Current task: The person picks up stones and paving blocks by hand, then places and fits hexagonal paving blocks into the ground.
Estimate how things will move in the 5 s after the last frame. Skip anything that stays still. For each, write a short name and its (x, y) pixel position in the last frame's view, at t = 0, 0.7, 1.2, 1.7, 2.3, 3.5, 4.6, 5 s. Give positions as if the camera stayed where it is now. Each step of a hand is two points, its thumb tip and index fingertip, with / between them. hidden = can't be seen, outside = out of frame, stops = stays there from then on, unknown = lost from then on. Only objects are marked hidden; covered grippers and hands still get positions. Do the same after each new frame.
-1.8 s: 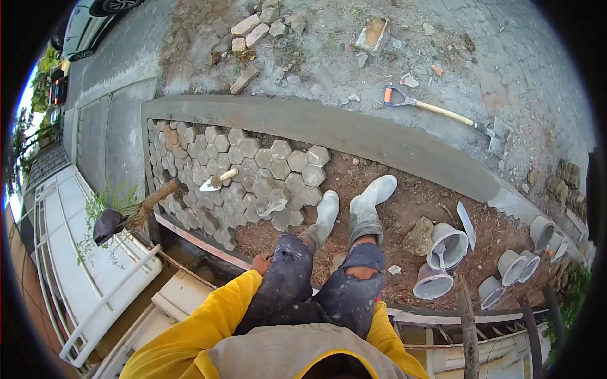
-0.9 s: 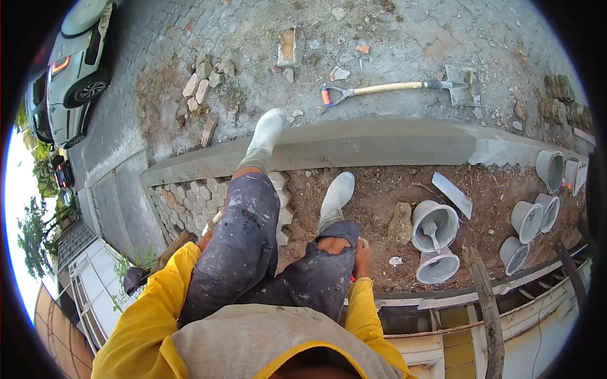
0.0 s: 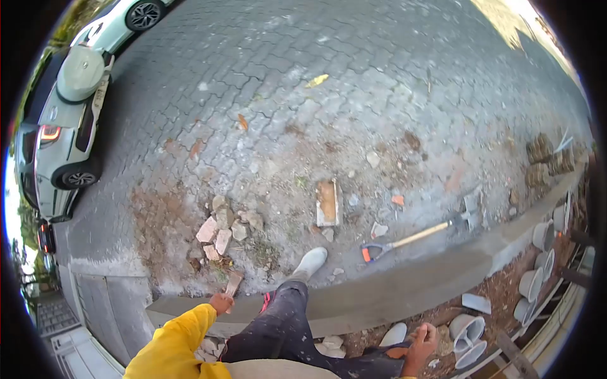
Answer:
rough mottled paving block piece: (225, 218) (225, 218) (225, 218) (225, 218) (225, 218) (207, 232) (210, 268) (200, 274)
thick brownish-grey hexagonal paving block: (220, 203) (220, 203) (220, 203) (220, 203) (220, 203) (220, 203) (209, 226) (195, 259)
left hand: (231, 300)/(232, 306) (233, 293)/(239, 300) (255, 294)/(261, 294) (240, 307)/(251, 303) (217, 292)/(220, 288) (205, 250)/(217, 241) (214, 278)/(209, 258) (204, 279)/(200, 264)
right hand: (424, 325)/(420, 326) (261, 230)/(271, 227) (235, 239)/(243, 231) (195, 283)/(200, 274) (192, 252)/(193, 246) (201, 235)/(211, 225) (206, 229)/(210, 220) (196, 258)/(199, 250)

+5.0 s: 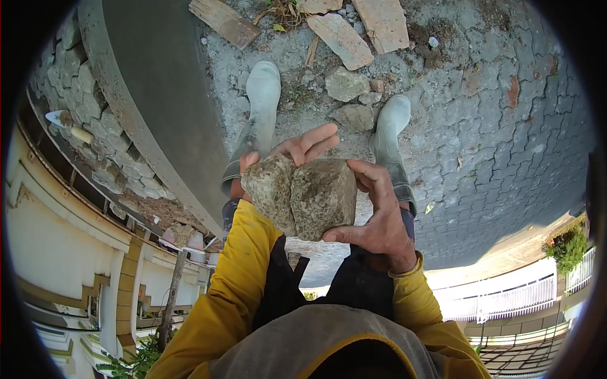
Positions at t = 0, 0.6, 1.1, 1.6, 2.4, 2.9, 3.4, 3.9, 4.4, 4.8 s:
rough mottled paving block piece: (269, 189) (253, 208) (220, 216) (204, 230) (179, 287) (124, 288) (130, 309) (117, 308) (98, 283) (116, 245)
thick brownish-grey hexagonal paving block: (323, 198) (321, 213) (284, 216) (252, 243) (175, 298) (113, 299) (120, 315) (110, 316) (88, 295) (108, 241)
pale grey hexagonal paving block: (346, 84) (346, 84) (332, 87) (337, 108) (210, 346) (138, 320) (139, 338) (111, 347) (100, 329) (104, 275)
left hand: (247, 151)/(302, 155) (248, 161)/(308, 164) (204, 174)/(257, 185) (195, 188)/(235, 198) (161, 268)/(152, 286) (122, 278)/(106, 288) (127, 301)/(112, 301) (115, 298)/(103, 301) (100, 264)/(83, 272) (126, 227)/(108, 228)
right hand: (325, 240)/(350, 162) (366, 104)/(375, 89) (333, 99)/(361, 84) (335, 125)/(362, 111) outside/(213, 359) (155, 339)/(127, 314) (151, 350)/(129, 328) (103, 357)/(89, 338) outside unknown

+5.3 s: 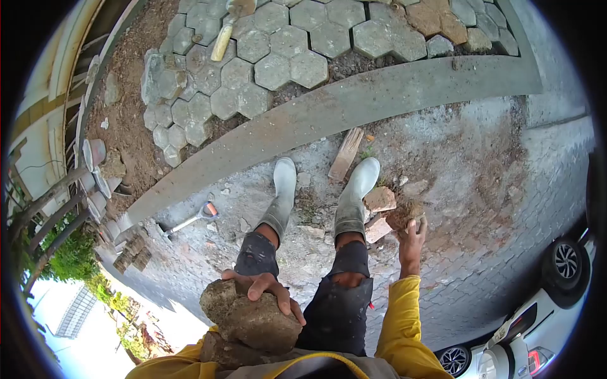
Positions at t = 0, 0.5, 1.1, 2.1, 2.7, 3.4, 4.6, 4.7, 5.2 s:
rough mottled paving block piece: (217, 300) (107, 308) (78, 301) hidden hidden hidden hidden hidden hidden
thick brownish-grey hexagonal paving block: (260, 323) (133, 328) (92, 312) hidden hidden hidden hidden hidden hidden
pale grey hexagonal paving block: (232, 352) (130, 353) (96, 337) hidden hidden hidden hidden hidden hidden
dirt-stained hexagonal paving block: (406, 217) (319, 238) (324, 278) hidden hidden hidden outside stops
left hand: (220, 275)/(238, 295) (115, 284)/(108, 309) (81, 283)/(77, 295) unknown
right hand: (412, 219)/(419, 211) (358, 241)/(326, 209) (381, 334)/(337, 222) unknown

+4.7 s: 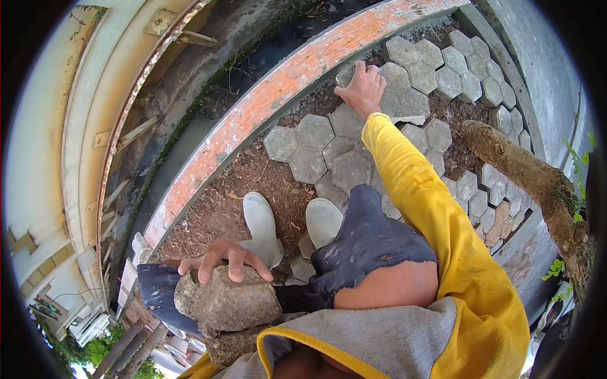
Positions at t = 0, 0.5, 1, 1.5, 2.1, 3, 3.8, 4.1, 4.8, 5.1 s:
rough mottled paving block piece: (190, 295) (187, 271) (189, 272) (229, 230) (260, 220) (257, 224) stops
thick brownish-grey hexagonal paving block: (239, 300) (237, 283) (236, 279) (255, 226) (268, 194) (272, 191) (294, 161) (310, 146) (309, 109) (312, 109)
pale grey hexagonal paving block: (232, 345) (226, 328) (232, 323) (248, 217) (282, 212) (411, 145) (423, 162) (428, 168) stops
left hand: (182, 270)/(197, 283) (181, 251)/(196, 259) (186, 259)/(193, 248) (219, 217)/(239, 200) (240, 216)/(252, 212) (288, 197)/(254, 182) (261, 154)/(304, 137) (281, 132)/(313, 121) (307, 114)/(303, 113) (309, 113)/(305, 115)
right hand: (339, 88)/(358, 64) (338, 91)/(352, 68) (332, 92)/(353, 66) (256, 244)/(242, 195) (281, 221)/(291, 185) (407, 145)/(425, 141) (394, 154)/(419, 126) (318, 173)/(315, 115) (325, 123)/(300, 94) (330, 120)/(305, 93)

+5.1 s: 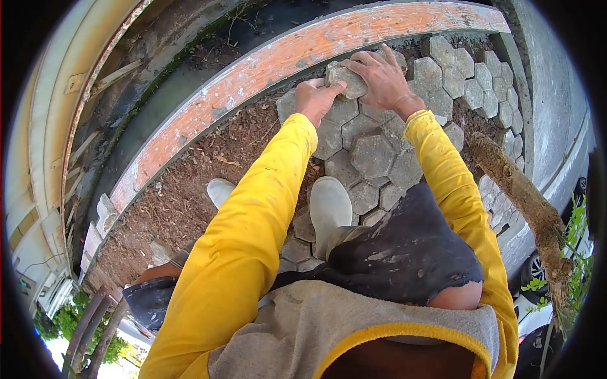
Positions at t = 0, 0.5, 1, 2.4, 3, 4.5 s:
rough mottled paving block piece: (248, 195) (248, 195) (248, 195) (248, 195) (248, 195) (266, 196)
thick brownish-grey hexagonal paving block: (347, 80) (359, 78) (358, 98) (322, 107) (361, 135) (332, 124)
left hand: (346, 84)/(334, 84) (360, 96)/(346, 74) (361, 104)/(333, 84) (323, 127)/(296, 95) (349, 152)/(352, 118) (272, 205)/(250, 175)
right hand: (362, 96)/(344, 61) (364, 99)/(358, 80) (375, 106)/(363, 94) (367, 108)/(349, 94) (352, 147)/(367, 105) (338, 140)/(330, 105)

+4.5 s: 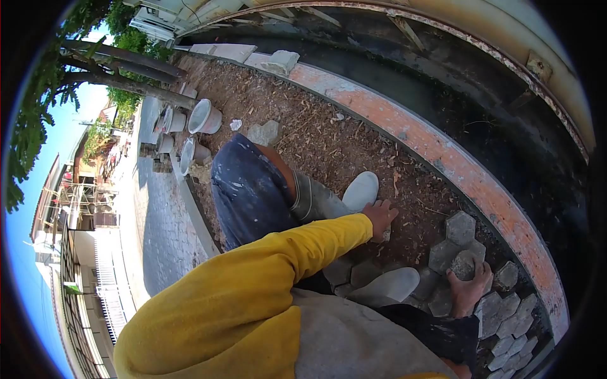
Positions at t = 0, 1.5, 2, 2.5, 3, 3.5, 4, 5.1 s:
thick brownish-grey hexagonal paving block: (465, 265) (497, 255) (494, 261) (503, 261) (504, 259) (507, 260) (506, 257) (510, 277)
left hand: (379, 241)/(395, 211) (398, 222)/(402, 215) stops
right hand: (454, 274)/(477, 258) (441, 271)/(469, 256) (479, 260)/(511, 256) (491, 255)/(514, 263) (495, 251)/(517, 262) (499, 249)/(517, 265) (501, 245)/(514, 265) (502, 276)/(524, 283)

